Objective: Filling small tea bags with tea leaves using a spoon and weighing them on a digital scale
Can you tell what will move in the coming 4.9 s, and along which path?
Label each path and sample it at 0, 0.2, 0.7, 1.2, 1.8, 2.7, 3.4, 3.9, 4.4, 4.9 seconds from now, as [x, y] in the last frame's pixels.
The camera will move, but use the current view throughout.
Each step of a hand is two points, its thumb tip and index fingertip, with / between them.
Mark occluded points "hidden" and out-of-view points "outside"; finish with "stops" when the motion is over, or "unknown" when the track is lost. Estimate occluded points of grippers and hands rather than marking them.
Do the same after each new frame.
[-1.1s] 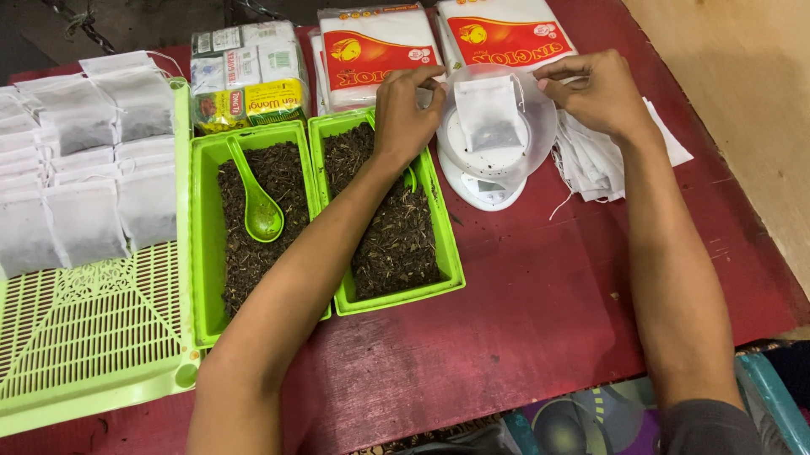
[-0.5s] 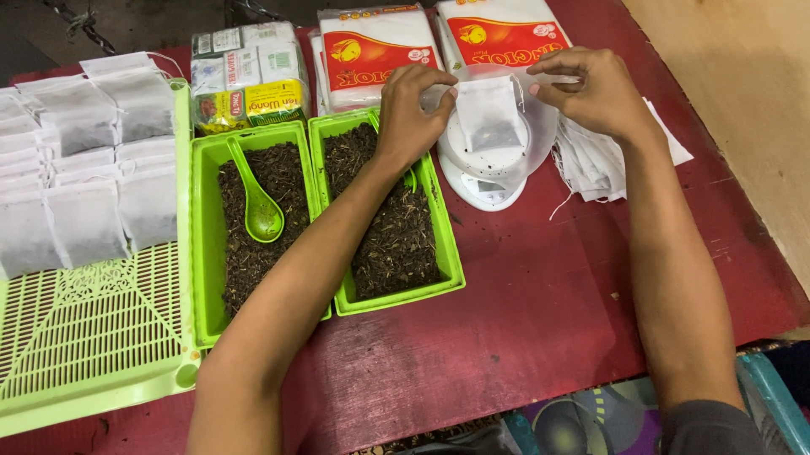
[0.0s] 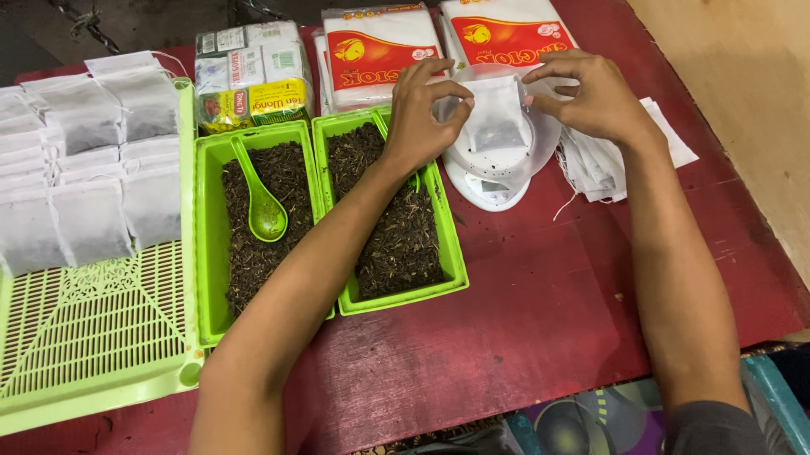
filled white tea bag: [491, 115] [491, 115] [491, 115] [489, 114] [497, 104] [501, 114] [500, 98] [514, 67] [513, 73] [510, 76]
left hand: [468, 105]/[471, 95] [474, 110]/[476, 108] [475, 114]/[475, 113] [462, 99]/[464, 101] [475, 123]/[483, 102] [486, 126]/[485, 115] [491, 112]/[477, 119] [499, 80]/[483, 91] [498, 93]/[496, 89] [498, 97]/[497, 91]
right hand: [526, 102]/[521, 83] [519, 109]/[521, 96] [524, 103]/[525, 99] [507, 112]/[515, 108] [510, 114]/[503, 68] [496, 129]/[502, 119] [507, 113]/[515, 121] [513, 93]/[514, 88] [518, 73]/[543, 106] [514, 62]/[530, 93]

